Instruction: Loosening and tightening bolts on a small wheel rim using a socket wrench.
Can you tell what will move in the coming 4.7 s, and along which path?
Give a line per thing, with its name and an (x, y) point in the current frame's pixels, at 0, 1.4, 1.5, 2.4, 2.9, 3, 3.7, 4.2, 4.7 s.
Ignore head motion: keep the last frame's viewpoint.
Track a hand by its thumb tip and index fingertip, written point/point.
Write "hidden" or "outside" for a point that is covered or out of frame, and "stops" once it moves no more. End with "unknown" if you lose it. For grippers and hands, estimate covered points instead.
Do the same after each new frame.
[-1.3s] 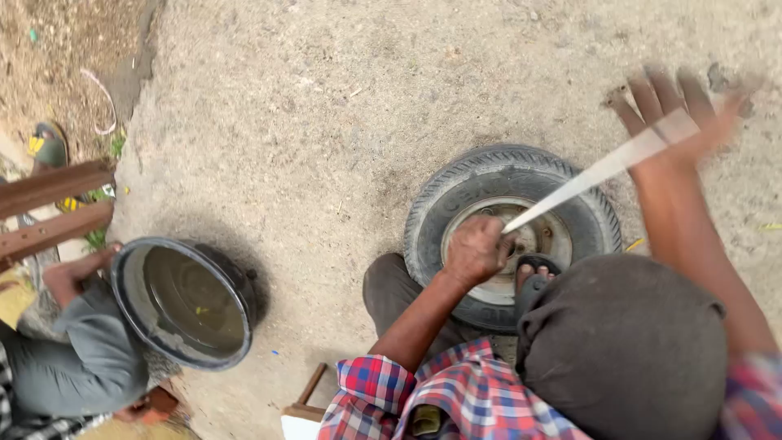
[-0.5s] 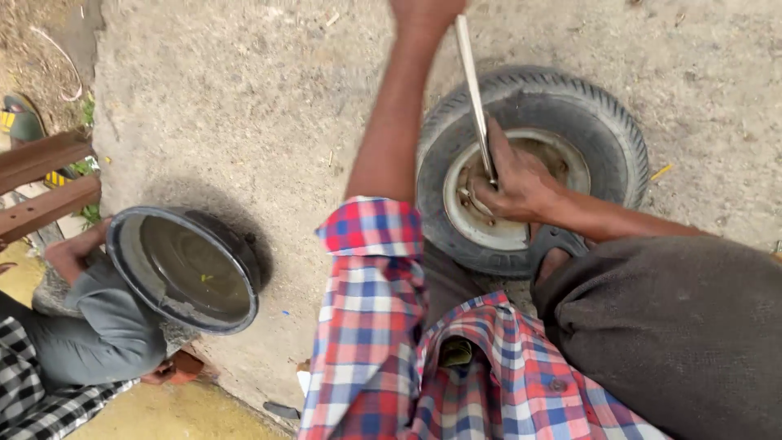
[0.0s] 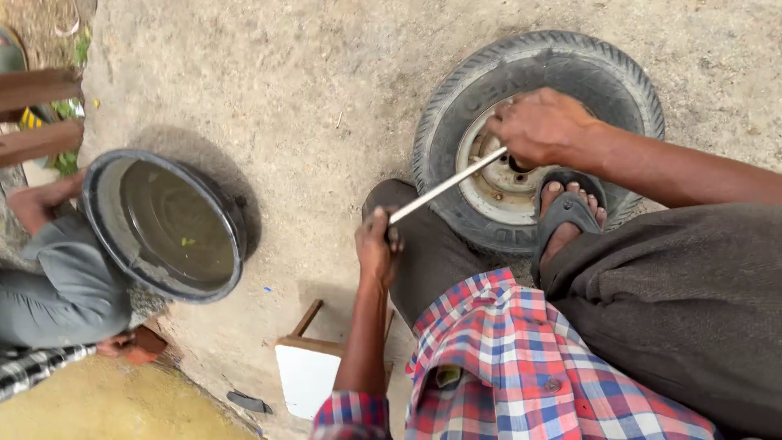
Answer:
metal T-handle socket wrench: (458, 178) (511, 184) (530, 155) (521, 141) (526, 137) (529, 125) (531, 135) (546, 132) (545, 127)
left hand: (385, 209)/(402, 213) (578, 119)/(565, 83) (603, 95)/(582, 69) (576, 62)/(548, 48) (585, 216)/(578, 224) (583, 187)/(567, 191) (584, 205)/(580, 197) (497, 176)/(482, 187) (533, 123)/(524, 81)
right hand: (506, 140)/(506, 135) (512, 204)/(485, 213) (509, 216)/(496, 226) (521, 205)/(505, 200) (512, 37)/(518, 35) (540, 83)/(542, 68) (528, 48)/(529, 16) (600, 100)/(611, 91) (580, 195)/(580, 163)

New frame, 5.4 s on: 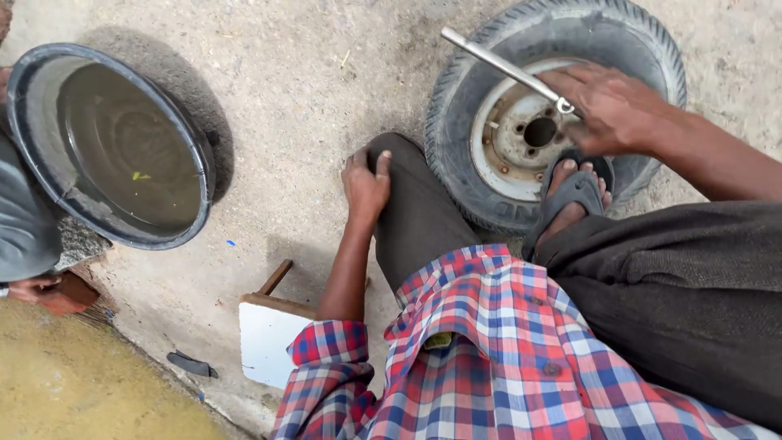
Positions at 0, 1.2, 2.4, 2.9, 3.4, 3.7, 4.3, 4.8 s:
metal T-handle socket wrench: (562, 105) (559, 99) (666, 89) (656, 94) (667, 79) (705, 88) (592, 83) (503, 92)
left hand: (391, 157)/(369, 150) (397, 156)/(372, 146) (394, 143)/(366, 134) stops
right hand: (566, 135)/(540, 80) (559, 98)/(535, 78) (674, 78)/(680, 79) (673, 93)/(676, 95) (680, 80)/(690, 77) (701, 95)/(716, 88) (580, 89)/(599, 76) (513, 125)/(521, 105)

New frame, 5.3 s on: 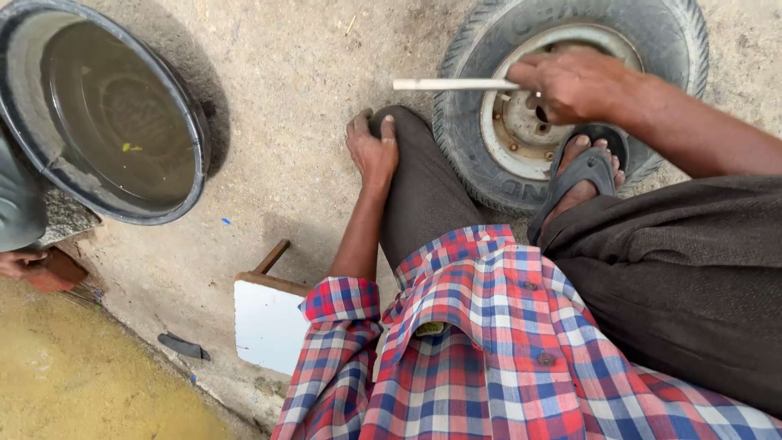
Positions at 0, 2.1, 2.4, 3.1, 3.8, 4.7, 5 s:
metal T-handle socket wrench: (503, 84) (686, 9) outside (472, 116) (543, 118) (572, 99) (564, 105)
left hand: (389, 121)/(369, 112) (607, 69)/(587, 60) (606, 9)/outside (345, 51)/(355, 51) (480, 117)/(482, 138) (623, 43)/outside (531, 83)/(499, 92)

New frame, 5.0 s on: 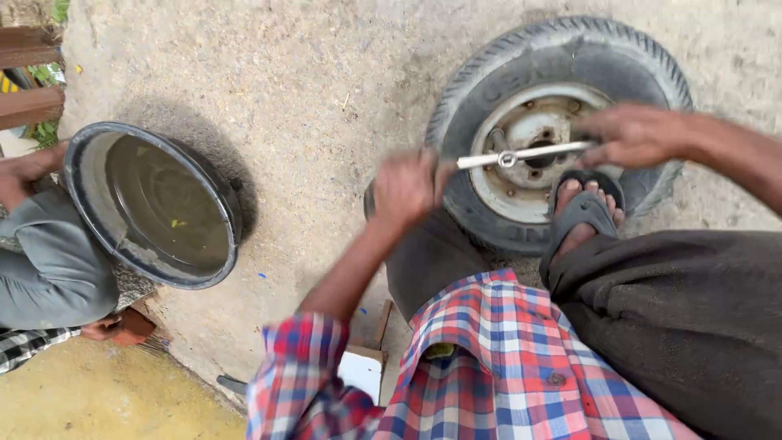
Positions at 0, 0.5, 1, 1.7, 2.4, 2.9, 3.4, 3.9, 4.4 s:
metal T-handle socket wrench: (507, 159) (543, 93) (490, 152) (484, 155) (477, 158) (480, 150) (491, 162) (500, 154) (488, 151)
left hand: (465, 152)/(444, 160) (552, 106)/(554, 49) (472, 78)/(467, 68) (549, 90)/(582, 58) (470, 218)/(447, 238) (504, 85)/(480, 80) (481, 190)/(459, 145) (427, 152)/(421, 150) (319, 268)/(307, 266)
right hand: (566, 166)/(555, 145) (537, 128)/(568, 79) (503, 197)/(515, 205) (492, 198)/(470, 171) (496, 87)/(475, 43) (495, 213)/(490, 208) (529, 140)/(540, 97) (554, 161)/(561, 146) (575, 112)/(594, 77)

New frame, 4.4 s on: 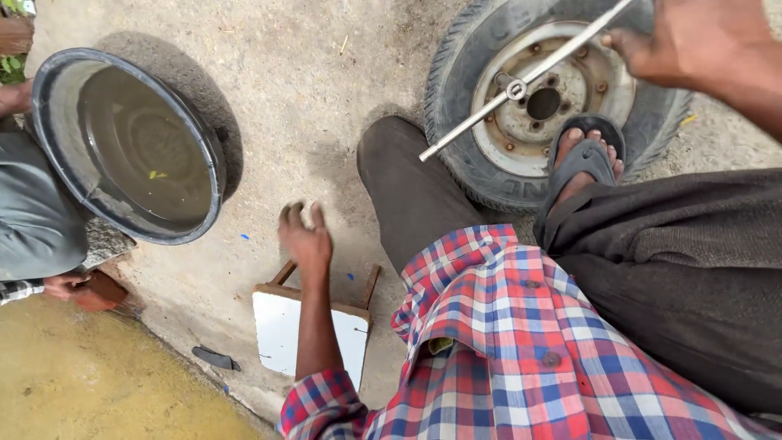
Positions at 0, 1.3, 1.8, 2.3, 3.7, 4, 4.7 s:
metal T-handle socket wrench: (517, 89) hidden hidden (491, 56) hidden (623, 9) (781, 58)
left hand: (318, 209)/(303, 208) (289, 277)/(274, 283) (305, 287)/(290, 293) (305, 289)/(297, 293) (304, 288)/(297, 290) (307, 287)/(292, 288) (446, 159)/(398, 161)

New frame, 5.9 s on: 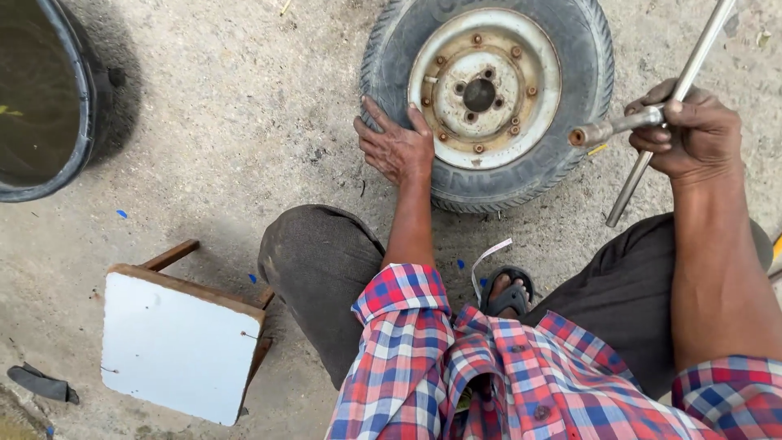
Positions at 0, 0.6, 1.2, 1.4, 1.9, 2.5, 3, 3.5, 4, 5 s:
metal T-handle socket wrench: (654, 116) (634, 109) (643, 105) (657, 116) (629, 120) (541, 105) (483, 67) (459, 61) (455, 66) (488, 63)
left hand: (413, 108)/(362, 96) (418, 107)/(368, 97) stops
right hand: (676, 111)/(659, 107) (634, 111)/(646, 105) (645, 98)/(656, 90) (667, 109)/(664, 106) (627, 121)/(639, 112) (536, 122)/(550, 104) (504, 67)/(508, 63) (480, 60)/(480, 49) (480, 59)/(480, 60) (483, 50)/(491, 43)

